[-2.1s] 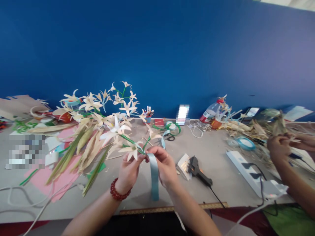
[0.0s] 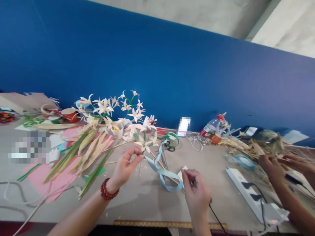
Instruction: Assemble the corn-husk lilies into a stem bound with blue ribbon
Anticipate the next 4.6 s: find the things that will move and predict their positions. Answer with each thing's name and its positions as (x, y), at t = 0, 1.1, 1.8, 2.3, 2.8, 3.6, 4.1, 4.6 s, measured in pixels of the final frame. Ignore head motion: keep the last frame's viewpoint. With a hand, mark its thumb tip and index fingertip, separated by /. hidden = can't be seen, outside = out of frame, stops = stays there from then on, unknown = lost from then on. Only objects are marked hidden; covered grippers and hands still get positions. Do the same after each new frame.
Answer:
corn-husk lily stem: (143, 138) (154, 142) (154, 144) (152, 145) (150, 146) (150, 149) stops
light blue ribbon: (166, 174) (160, 176) (159, 179) (159, 180) (163, 170) (163, 172) stops
left hand: (142, 155)/(141, 157) (151, 158)/(151, 162) (150, 158)/(149, 162) (150, 159)/(148, 162) (151, 161)/(149, 159) (149, 161)/(148, 162) (151, 165)/(148, 164) (150, 164)/(147, 163)
right hand: (184, 172)/(185, 174) (156, 157)/(160, 157) (155, 164)/(156, 162) (155, 164)/(154, 160) (157, 167)/(157, 162) (156, 170)/(156, 164) (154, 169)/(154, 162) (155, 169)/(153, 164)

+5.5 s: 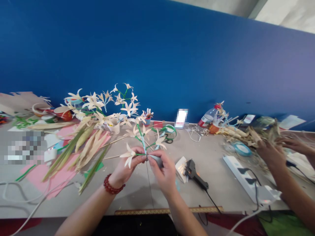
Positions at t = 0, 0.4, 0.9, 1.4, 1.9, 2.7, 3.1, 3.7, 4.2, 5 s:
corn-husk lily stem: (143, 142) (143, 142) (143, 143) (143, 143) (142, 140) (139, 140) (134, 141) (135, 142) stops
light blue ribbon: (157, 160) (157, 159) (156, 160) (156, 160) (156, 159) (150, 161) (151, 167) (152, 167) (153, 173) (152, 171)
left hand: (145, 157)/(144, 155) (144, 156)/(142, 154) (145, 158)/(143, 153) (145, 160)/(142, 153) (145, 156)/(144, 148) (142, 153)/(141, 150) (141, 152)/(142, 151) unknown

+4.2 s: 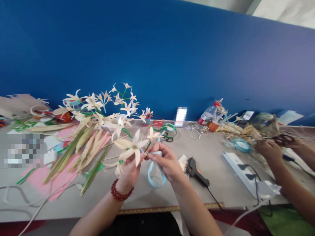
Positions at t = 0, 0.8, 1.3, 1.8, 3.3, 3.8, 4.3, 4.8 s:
corn-husk lily stem: (135, 144) (135, 143) (137, 141) (139, 140) (136, 139) (133, 139) (136, 136) (141, 140)
left hand: (145, 153)/(142, 153) (145, 155)/(142, 154) (145, 153)/(142, 150) (144, 153)/(142, 152) (142, 151)/(140, 150) (144, 151)/(141, 151) (137, 149)/(137, 146) (142, 159)/(143, 158)
right hand: (149, 155)/(155, 156) (148, 156)/(153, 156) (148, 156)/(152, 158) (148, 156)/(153, 153) (147, 153)/(154, 153) (152, 151)/(153, 154) (158, 157)/(155, 153) (158, 155)/(158, 160)

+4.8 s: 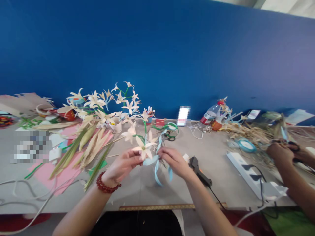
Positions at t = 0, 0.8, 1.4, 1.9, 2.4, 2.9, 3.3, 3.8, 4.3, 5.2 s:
corn-husk lily stem: (143, 138) (140, 145) (141, 148) (141, 148) (140, 148) (141, 147) (138, 147) (138, 145) (138, 147) (132, 147)
light blue ribbon: (158, 167) (154, 178) (153, 184) (153, 178) (155, 172) (151, 184) (155, 169) (155, 170) (157, 181) (156, 168)
left hand: (143, 157)/(145, 156) (145, 162)/(143, 162) (145, 165)/(143, 164) (146, 165)/(145, 164) (145, 163)/(143, 160) (145, 164)/(145, 163) (146, 163)/(143, 159) (144, 161)/(143, 159) (145, 163)/(144, 162) (144, 159)/(143, 159)
right hand: (160, 153)/(160, 158) (148, 163)/(150, 169) (148, 169)/(148, 170) (149, 168)/(149, 170) (150, 168)/(148, 170) (148, 168)/(149, 169) (149, 166)/(148, 168) stops

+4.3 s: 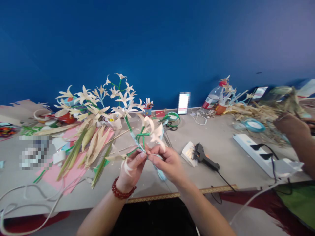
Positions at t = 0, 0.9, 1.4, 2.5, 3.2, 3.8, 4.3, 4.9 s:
corn-husk lily stem: (137, 139) (131, 139) (127, 139) (124, 149) (132, 147) (134, 145) (127, 145) (126, 147)
light blue ribbon: (160, 170) (158, 158) (154, 163) (164, 169) (165, 171) (164, 170) (160, 163) (157, 164)
black hot glue gun: (204, 157) (204, 157) (204, 157) (203, 156) (207, 152) (219, 154) (181, 173) (181, 174)
left hand: (145, 154)/(145, 153) (145, 150)/(144, 150) (144, 150)/(142, 150) (146, 157)/(145, 157) (152, 158)/(152, 159) (149, 156)/(149, 157) (145, 156)/(145, 157) (146, 157)/(144, 156)
right hand: (150, 156)/(152, 160) (152, 156)/(152, 158) (153, 168)/(148, 163) (209, 165)/(205, 156) (217, 159)/(210, 155) (211, 158)/(204, 157) (182, 180)/(176, 169) (184, 183)/(175, 168)

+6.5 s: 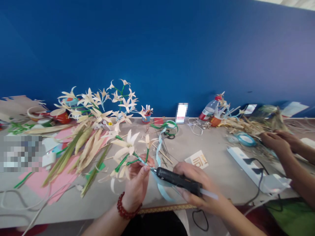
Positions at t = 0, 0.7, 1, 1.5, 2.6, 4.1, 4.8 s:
corn-husk lily stem: (128, 152) (129, 153) (129, 153) (129, 152) (130, 152) (134, 152) (137, 153)
light blue ribbon: (158, 178) (159, 179) (159, 180) (159, 180) (159, 181) (165, 179) (159, 174)
black hot glue gun: (180, 181) (181, 179) (181, 180) (181, 180) (182, 181) (204, 171) (204, 171)
right hand: (178, 186)/(178, 183) (179, 185)/(178, 182) (180, 186)/(179, 183) (180, 186)/(181, 184) (180, 187)/(180, 184) (185, 187)/(182, 170) (168, 186)/(162, 190)

